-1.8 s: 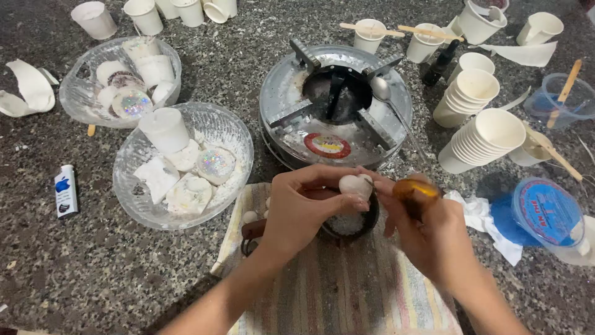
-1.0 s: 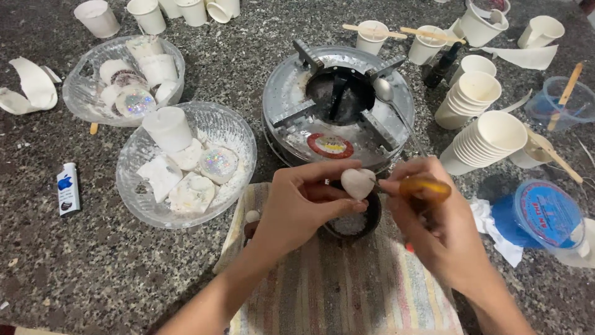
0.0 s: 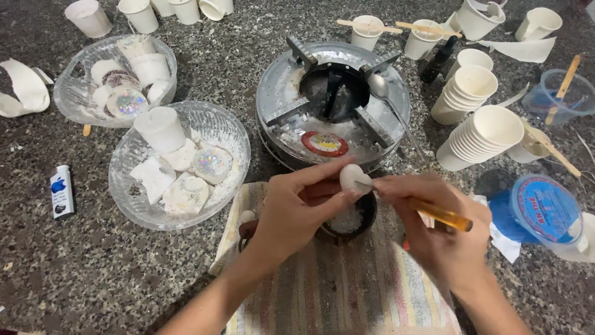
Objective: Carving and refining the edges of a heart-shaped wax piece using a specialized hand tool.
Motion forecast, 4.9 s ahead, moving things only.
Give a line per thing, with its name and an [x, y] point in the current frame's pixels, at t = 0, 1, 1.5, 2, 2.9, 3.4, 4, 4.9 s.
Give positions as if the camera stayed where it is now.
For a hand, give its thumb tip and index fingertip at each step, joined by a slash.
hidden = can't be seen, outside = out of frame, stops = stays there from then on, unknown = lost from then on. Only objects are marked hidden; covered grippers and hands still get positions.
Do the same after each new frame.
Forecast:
white heart-shaped wax piece: [354, 180] [362, 187] [364, 195] [360, 203] [357, 198] [355, 202] [355, 191] [354, 185]
amber-handled scissors: [420, 206] [425, 198] [426, 204] [421, 220] [414, 208] [407, 212] [419, 200] [420, 216]
left hand: [356, 197]/[358, 160] [359, 203]/[360, 167] [369, 214]/[367, 172] [367, 223]/[366, 190] [364, 216]/[365, 179] [363, 220]/[366, 184] [361, 212]/[359, 176] [359, 207]/[353, 170]
right hand: [391, 195]/[385, 192] [392, 195]/[390, 187] [400, 198]/[391, 194] [405, 213]/[388, 211] [395, 203]/[381, 197] [402, 209]/[379, 200] [390, 196]/[384, 190] [389, 205]/[385, 204]

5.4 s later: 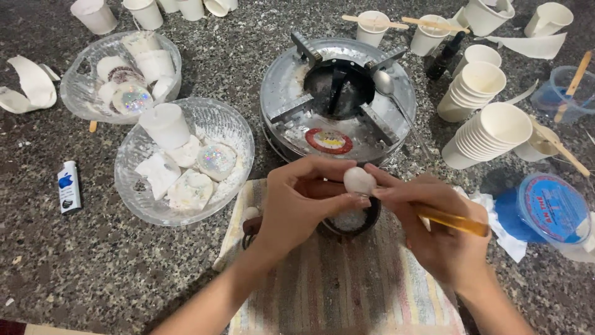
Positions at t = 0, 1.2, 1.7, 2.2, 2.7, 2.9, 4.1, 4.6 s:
amber-handled scissors: [430, 213] [429, 210] [421, 220] [441, 204] [430, 208] [430, 202] [432, 207] [439, 194]
right hand: [391, 202]/[388, 200] [392, 198]/[387, 193] [389, 206]/[385, 200] [405, 194]/[410, 186] [390, 202]/[392, 192] [397, 196]/[397, 187] [400, 189]/[399, 189] [394, 196]/[405, 178]

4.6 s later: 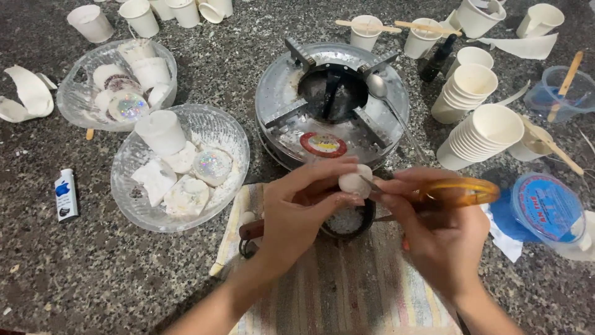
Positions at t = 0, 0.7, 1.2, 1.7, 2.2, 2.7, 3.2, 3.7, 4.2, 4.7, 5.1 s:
amber-handled scissors: [431, 195] [416, 218] [430, 217] [430, 210] [418, 229] [424, 217] [435, 214] [411, 233] [433, 206] [419, 220] [424, 219]
left hand: [359, 197]/[353, 168] [354, 195]/[347, 169] [354, 194]/[350, 171] [357, 194]/[350, 169] [351, 192]/[345, 169] [351, 192]/[349, 168] [350, 193]/[348, 168] [342, 184]/[345, 164] [350, 198]/[345, 165] [355, 200]/[344, 175] [356, 200]/[345, 173]
right hand: [388, 198]/[398, 180] [380, 206]/[380, 196] [391, 201]/[394, 195] [394, 194]/[394, 186] [389, 210]/[381, 197] [395, 195]/[391, 192] [399, 189]/[386, 187] [384, 214]/[377, 202] [393, 194]/[388, 190] [388, 196]/[387, 191] [393, 192]/[387, 193]

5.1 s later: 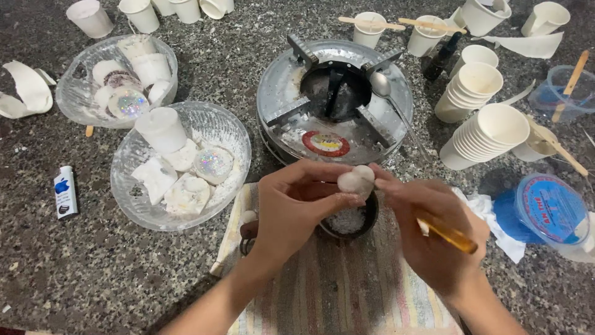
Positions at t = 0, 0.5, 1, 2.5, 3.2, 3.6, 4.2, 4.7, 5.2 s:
amber-handled scissors: [429, 221] [423, 237] [413, 242] [415, 247] [419, 245] [457, 205] [427, 204] [443, 195] [435, 230]
left hand: [359, 201]/[349, 173] [357, 198]/[348, 170] [355, 196]/[344, 169] [348, 187]/[349, 165] [350, 188]/[349, 163] [358, 188]/[361, 159] [351, 195]/[356, 164] [360, 198]/[357, 170] [346, 184]/[349, 160]
right hand: [397, 193]/[391, 193] [388, 207]/[388, 201] [387, 208]/[387, 207] [390, 249]/[384, 205] [400, 245]/[386, 203] [428, 178]/[418, 181] [393, 195]/[390, 184] [402, 184]/[403, 179] [396, 202]/[398, 198]

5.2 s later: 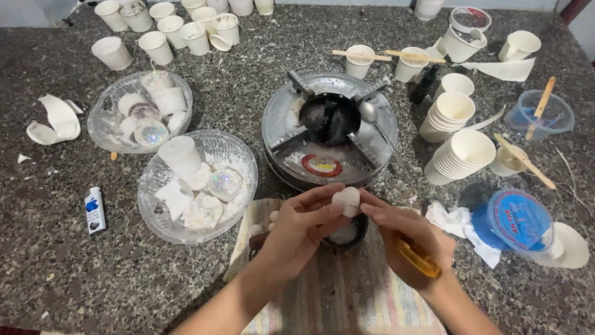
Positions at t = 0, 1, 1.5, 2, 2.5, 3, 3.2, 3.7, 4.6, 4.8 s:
white heart-shaped wax piece: [347, 200] [352, 194] [356, 184] [352, 183] [350, 197] stops
amber-handled scissors: [405, 248] [411, 237] [419, 223] [411, 219] [417, 223] [413, 236] [406, 241] [415, 226] [416, 227] [415, 218]
left hand: [338, 208]/[341, 186] [344, 198]/[351, 180] [346, 185]/[351, 169] [342, 184]/[348, 168] [355, 209]/[351, 179] [353, 208]/[347, 181] [350, 202]/[345, 180] [356, 211]/[354, 183] [364, 212]/[356, 180] [360, 210]/[350, 184]
right hand: [376, 225]/[377, 222] [379, 214]/[383, 212] [387, 193]/[370, 198] [375, 186]/[365, 192] [384, 198]/[385, 200] [389, 211]/[385, 207] [377, 228]/[376, 212] [388, 204]/[380, 201] [386, 210]/[393, 204] [379, 207]/[388, 194]

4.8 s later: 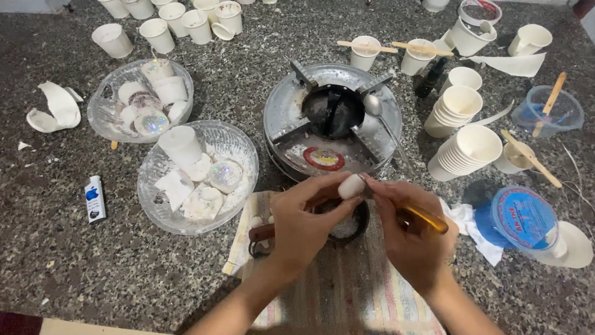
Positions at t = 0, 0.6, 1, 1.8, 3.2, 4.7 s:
amber-handled scissors: [413, 210] [402, 218] [401, 211] [420, 211] [407, 236] [428, 232]
left hand: [358, 202]/[349, 175] [350, 197]/[346, 175] [348, 198]/[344, 175] [354, 194]/[358, 183] [345, 190]/[356, 186] [338, 181]/[349, 184]
right hand: [377, 199]/[386, 186] [374, 202]/[378, 190] [379, 202]/[382, 187] [386, 196]/[397, 186] [381, 209]/[365, 204] [391, 206]/[377, 207]

